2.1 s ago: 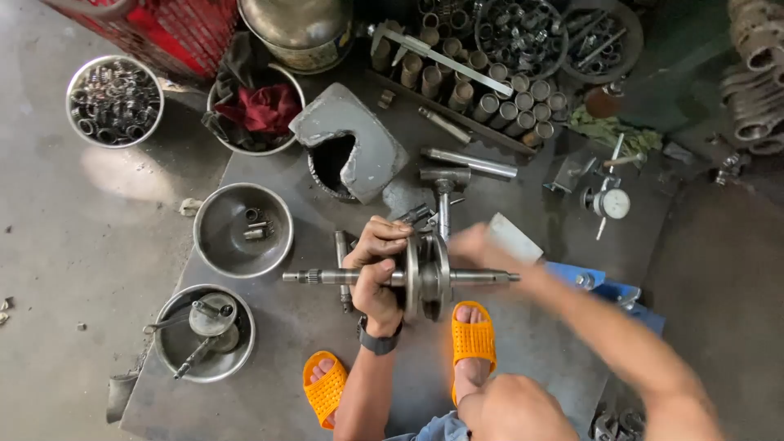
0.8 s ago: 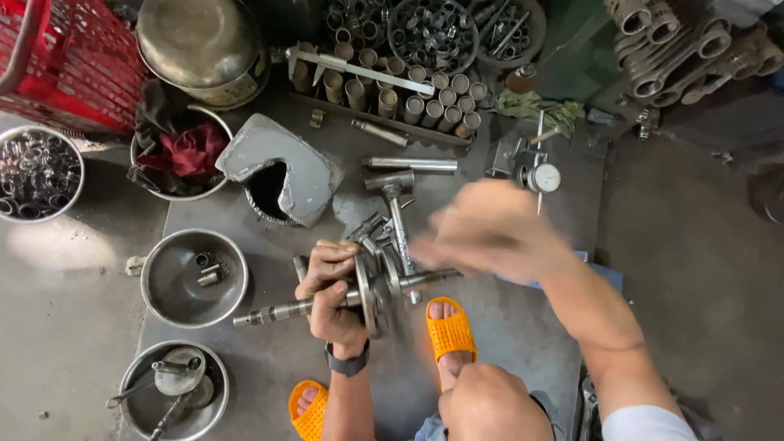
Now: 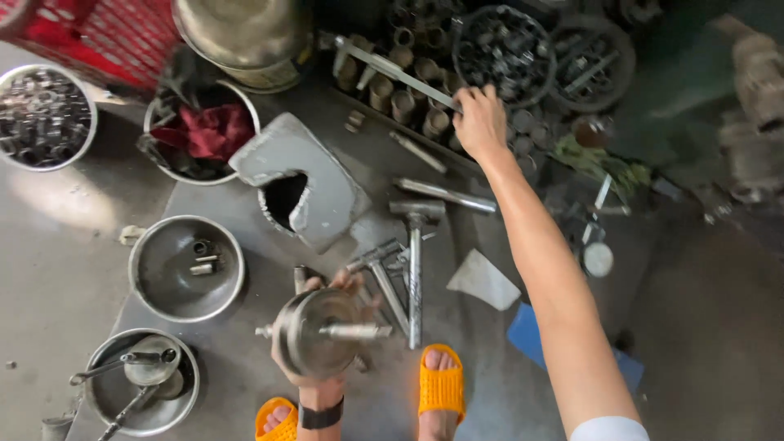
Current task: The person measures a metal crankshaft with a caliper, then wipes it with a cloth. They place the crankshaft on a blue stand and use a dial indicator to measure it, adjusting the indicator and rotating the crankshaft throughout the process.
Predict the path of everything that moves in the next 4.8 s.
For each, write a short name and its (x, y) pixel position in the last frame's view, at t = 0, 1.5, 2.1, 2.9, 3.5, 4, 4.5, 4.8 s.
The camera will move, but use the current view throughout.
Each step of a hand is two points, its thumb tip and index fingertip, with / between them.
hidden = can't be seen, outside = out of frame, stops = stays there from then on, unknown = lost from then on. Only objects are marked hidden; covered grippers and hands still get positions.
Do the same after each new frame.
steel crankshaft with connecting rod: (318, 332) (347, 399) (350, 382) (352, 371) (362, 375) (383, 385) (384, 379) (384, 371)
vernier caliper: (402, 76) (431, 399) (444, 357) (441, 329) (463, 340) (478, 350) (476, 338) (474, 329)
left hand: (275, 323)/(314, 284) (234, 377)/(339, 328) (239, 368)/(344, 323) (252, 351)/(348, 312) (267, 355)/(355, 320) (288, 363)/(378, 333) (292, 358)/(378, 325) (294, 351)/(376, 319)
right hand: (459, 113)/(457, 105) (422, 360)/(406, 328) (416, 350)/(435, 334) (414, 332)/(431, 316) (422, 355)/(446, 324) (441, 361)/(473, 342) (440, 355)/(470, 331) (437, 349)/(470, 328)

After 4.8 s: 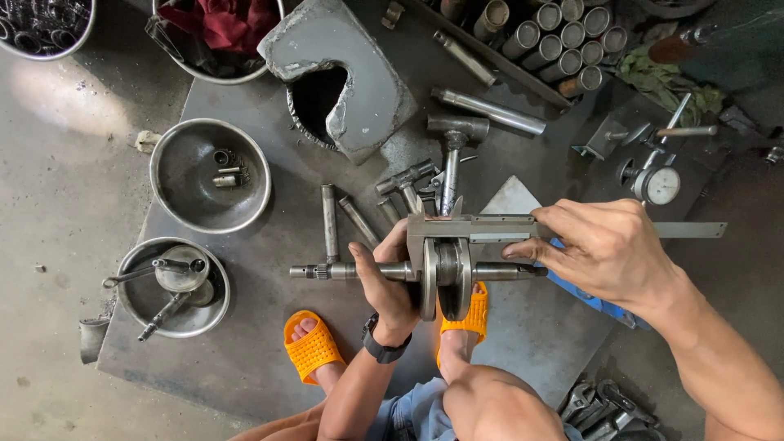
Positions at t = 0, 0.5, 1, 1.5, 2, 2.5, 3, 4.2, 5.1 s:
steel crankshaft with connecting rod: (446, 272) (435, 253) (408, 229) (301, 241) (270, 257) (285, 261) (228, 276) (312, 104) (307, 115)
vernier caliper: (557, 229) (539, 206) (530, 104) outside outside outside stops
short steel punch: (390, 211) (390, 211) (390, 211) (390, 211) (390, 211) (390, 211) (390, 211) (390, 211) (309, 68)
left hand: (352, 246)/(435, 222) (349, 227)/(421, 203) (337, 206)/(406, 193) (215, 263)/(273, 215) (188, 283)/(243, 230) (194, 286)/(254, 222) (231, 272)/(227, 246) (289, 94)/(292, 107) (344, 93)/(326, 75)
right hand: (505, 253)/(544, 233) (491, 231)/(527, 213) (502, 134)/(522, 86) outside outside (356, 216)/(343, 174) (187, 383)/(185, 342) (423, 244)/(424, 234) (339, 95)/(331, 48)

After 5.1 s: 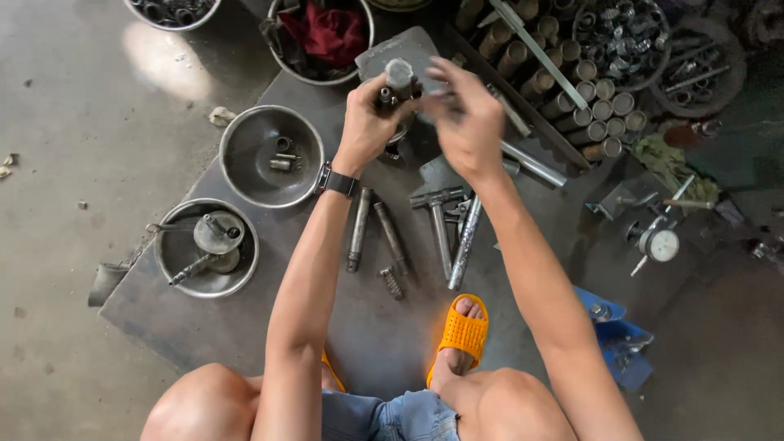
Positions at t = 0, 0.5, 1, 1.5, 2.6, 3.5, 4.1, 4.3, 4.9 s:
steel crankshaft with connecting rod: (390, 110) (396, 113) (395, 114) (381, 104) (384, 104) (253, 231) (418, 246) (430, 253) (449, 272)
vernier caliper: (535, 49) (535, 49) (535, 49) (535, 49) (535, 49) (546, 38) (603, 45) (688, 118) (578, 264)
large hammer with steel handle: (468, 233) (479, 211) (526, 179) (597, 24) (497, 208) stops
short steel punch: (399, 77) (398, 79) (411, 76) (420, 81) (399, 79) (408, 251) stops
left hand: (423, 101)/(413, 84) (419, 97)/(409, 82) (423, 99)/(411, 91) (417, 101)/(411, 82) (396, 103)/(409, 84) (214, 258)/(236, 207) (377, 219)/(426, 207) (389, 219)/(443, 217) (391, 227)/(446, 219)
right hand: (424, 98)/(433, 62) (475, 198)/(487, 197) (529, 166)/(502, 193) (486, 79)/(479, 130) (395, 84)/(388, 42) (575, 97)/(579, 90) (597, 96)/(609, 98) (657, 158)/(672, 116) (531, 257)/(527, 226)

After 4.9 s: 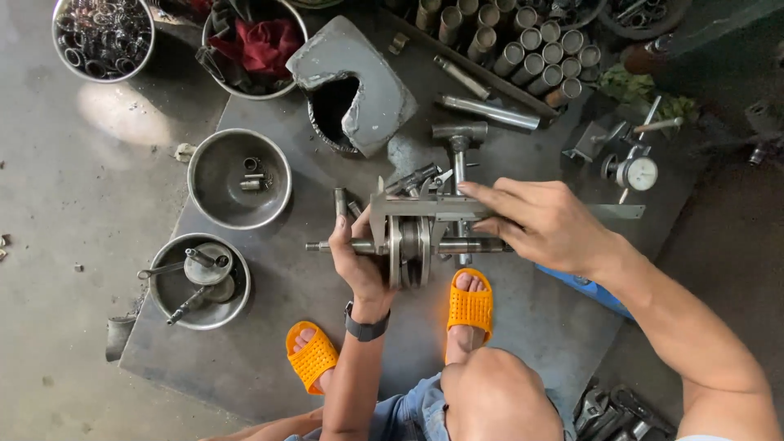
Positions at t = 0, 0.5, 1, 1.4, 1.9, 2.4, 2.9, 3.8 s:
steel crankshaft with connecting rod: (408, 249) (420, 245) (421, 240) (406, 222) (349, 215) (413, 189) (461, 210) (406, 260)
vernier caliper: (502, 209) (516, 205) (520, 197) outside outside outside stops
left hand: (339, 219)/(394, 198) (353, 215)/(412, 194) (358, 210)/(410, 190) (366, 198)/(408, 185) (309, 211)/(341, 186) (413, 212)/(374, 173) (405, 228)/(403, 180) (334, 252)/(366, 259)
right hand: (476, 215)/(462, 185) (481, 220)/(467, 186) (477, 217)/(467, 183) outside outside (457, 190)/(440, 206) (487, 233)/(498, 229) (436, 274)/(443, 281)

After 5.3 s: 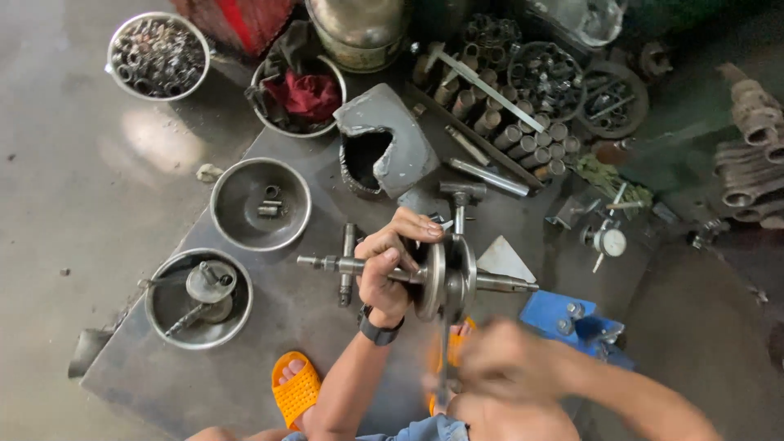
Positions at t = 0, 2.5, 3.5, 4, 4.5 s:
steel crankshaft with connecting rod: (443, 278) (446, 287) (241, 406) (256, 398) (268, 392)
cylindrical steel anvil stand with notched plate: (383, 142) (383, 142) (394, 144) (400, 114) (393, 122)
left hand: (395, 256)/(415, 274) (412, 261)/(431, 279) (228, 397)/(220, 386) unknown
right hand: (465, 375)/(488, 388) (560, 251)/(542, 210) (327, 170)/(352, 160) (446, 73)/(418, 88) (433, 157)/(439, 154)

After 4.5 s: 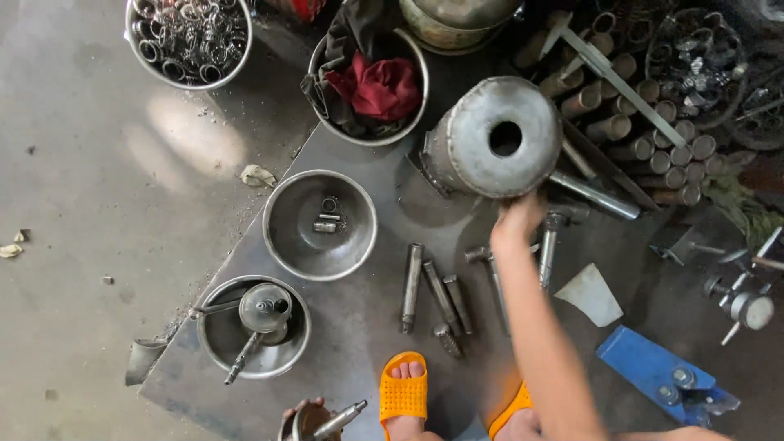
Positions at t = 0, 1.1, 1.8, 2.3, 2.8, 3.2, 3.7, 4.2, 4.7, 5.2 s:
steel crankshaft with connecting rod: (312, 428) (325, 372) (354, 405) (359, 378) (355, 372) (327, 377) (385, 354) (389, 353) (385, 334) (400, 308)
dark grey cloth: (339, 61) (373, 369) (407, 346) (551, 291) (499, 280) (581, 399) (434, 373) (465, 355) (418, 375) (443, 381)
red cloth: (376, 86) (408, 249) (351, 120) stops
left hand: (289, 431)/(292, 412) (336, 351)/(342, 315) (327, 380)/(333, 311) (323, 357)/(357, 338) (316, 359)/(342, 337) (273, 384)/(300, 343) (341, 360)/(365, 319) (352, 336)/(376, 300) (344, 337)/(353, 308) (346, 298)/(378, 280)
right hand: (525, 183)/(532, 178) (436, 293)/(362, 272) (444, 360)/(448, 339) (569, 349)/(592, 304) (531, 338)/(537, 331) outside/(676, 421) (378, 412)/(411, 365) (469, 324)/(446, 326) (394, 361)/(401, 323) (436, 338)/(428, 317)

